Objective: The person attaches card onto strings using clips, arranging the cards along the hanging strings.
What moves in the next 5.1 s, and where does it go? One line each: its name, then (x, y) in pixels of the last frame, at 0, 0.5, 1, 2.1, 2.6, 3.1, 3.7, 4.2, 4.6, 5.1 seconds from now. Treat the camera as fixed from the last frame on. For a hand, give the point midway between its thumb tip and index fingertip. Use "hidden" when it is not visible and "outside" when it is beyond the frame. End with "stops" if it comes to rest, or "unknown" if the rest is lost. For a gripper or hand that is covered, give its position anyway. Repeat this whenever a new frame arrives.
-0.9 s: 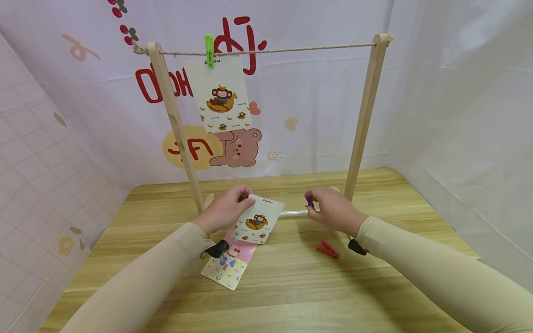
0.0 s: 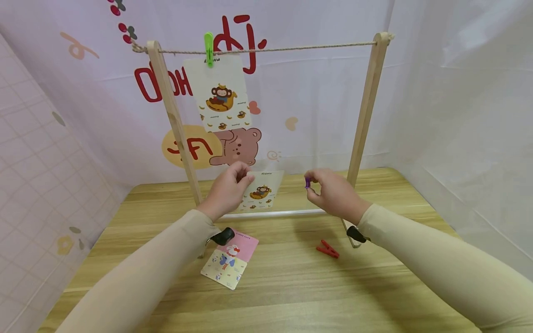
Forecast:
white monkey and banana card: (261, 191) (263, 182) (267, 170) (275, 154) (276, 148) (277, 138) (275, 127) (271, 117) (270, 111) (269, 103)
purple clip: (308, 183) (306, 172) (305, 160) (303, 139) (302, 132) (301, 122) (298, 107) (294, 96) (290, 87) (284, 74)
left hand: (253, 177) (254, 168) (257, 157) (262, 139) (262, 132) (263, 121) (259, 108) (255, 99) (254, 93) (252, 83)
right hand: (308, 188) (307, 177) (305, 164) (304, 140) (304, 134) (303, 125) (300, 109) (295, 96) (291, 86) (286, 73)

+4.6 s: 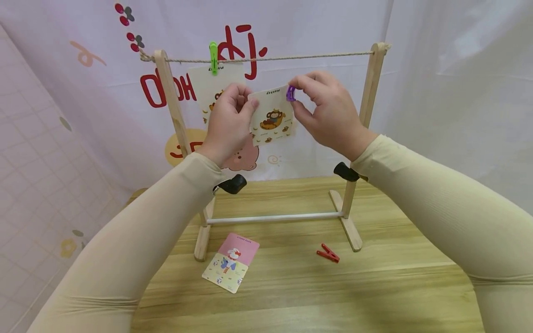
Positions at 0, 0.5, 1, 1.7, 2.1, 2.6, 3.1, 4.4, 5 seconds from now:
white monkey and banana card: (272, 117) (270, 109) (269, 102) (267, 95) (267, 94) (265, 94) (264, 96) stops
purple clip: (291, 93) (285, 81) (281, 70) (277, 58) (274, 54) (273, 57) (271, 63) (270, 72) (270, 72)
left hand: (256, 99) (254, 90) (253, 81) (251, 75) (252, 73) (252, 73) (251, 77) (251, 82) (251, 83)
right hand: (291, 93) (287, 80) (284, 70) (279, 57) (275, 53) (274, 56) (271, 62) (270, 71) (270, 72)

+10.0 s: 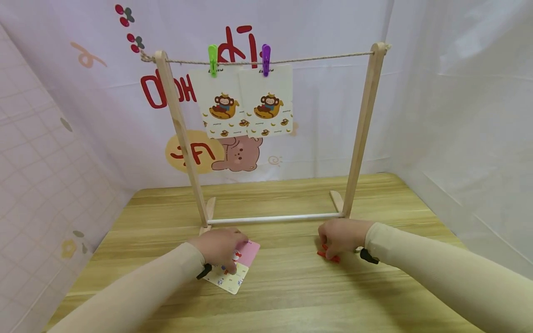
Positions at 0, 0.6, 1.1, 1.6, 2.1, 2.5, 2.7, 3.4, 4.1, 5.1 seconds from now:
pink and yellow cartoon card: (232, 265) (232, 265) (233, 265) (235, 264) (240, 262) (240, 262) (240, 261) (242, 264) (245, 262) (252, 253)
red clip: (328, 255) (328, 254) (330, 255) (328, 255) (325, 252) (324, 250) (324, 249) (324, 248) (323, 248) (320, 241)
left hand: (242, 260) (241, 260) (241, 261) (243, 260) (243, 253) (238, 254) (237, 255) (237, 255) (240, 250) (248, 232)

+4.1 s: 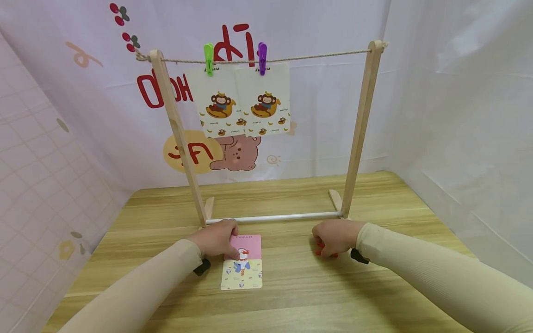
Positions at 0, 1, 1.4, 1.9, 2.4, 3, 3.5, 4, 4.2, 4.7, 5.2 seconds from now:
pink and yellow cartoon card: (242, 262) (249, 253) (249, 249) (255, 244) (257, 236) (258, 225) (259, 217) (261, 207) (262, 204) (267, 195) (272, 185)
red clip: (321, 247) (318, 241) (317, 237) (315, 229) (312, 219) (310, 211) (309, 204) (307, 196) (307, 193) (308, 184) (311, 176)
left hand: (238, 249) (247, 231) (247, 224) (249, 222) (250, 216) (250, 208) (252, 201) (253, 195) (254, 193) (259, 186) (266, 176)
right hand: (325, 253) (321, 246) (318, 243) (316, 236) (312, 225) (311, 218) (309, 211) (307, 202) (307, 198) (308, 188) (312, 179)

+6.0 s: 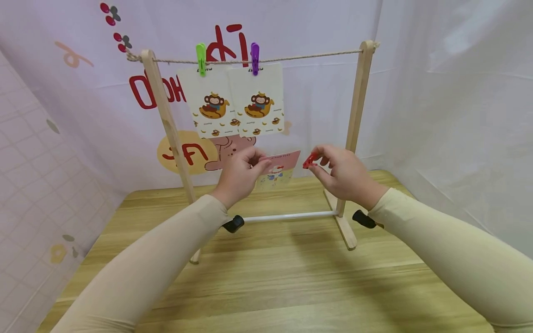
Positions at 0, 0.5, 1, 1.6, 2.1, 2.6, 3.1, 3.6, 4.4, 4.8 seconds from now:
pink and yellow cartoon card: (277, 170) (282, 162) (286, 155) (291, 156) (296, 153) (299, 143) (300, 130) (302, 118) (307, 99) (309, 90)
red clip: (310, 161) (312, 153) (315, 144) (319, 139) (322, 135) (324, 126) (326, 114) (328, 100) (333, 76) (333, 66)
left hand: (271, 162) (273, 154) (278, 147) (284, 147) (289, 143) (291, 132) (292, 119) (294, 106) (299, 86) (300, 78)
right hand: (312, 164) (313, 156) (318, 146) (323, 140) (325, 136) (328, 127) (331, 115) (334, 100) (340, 76) (339, 65)

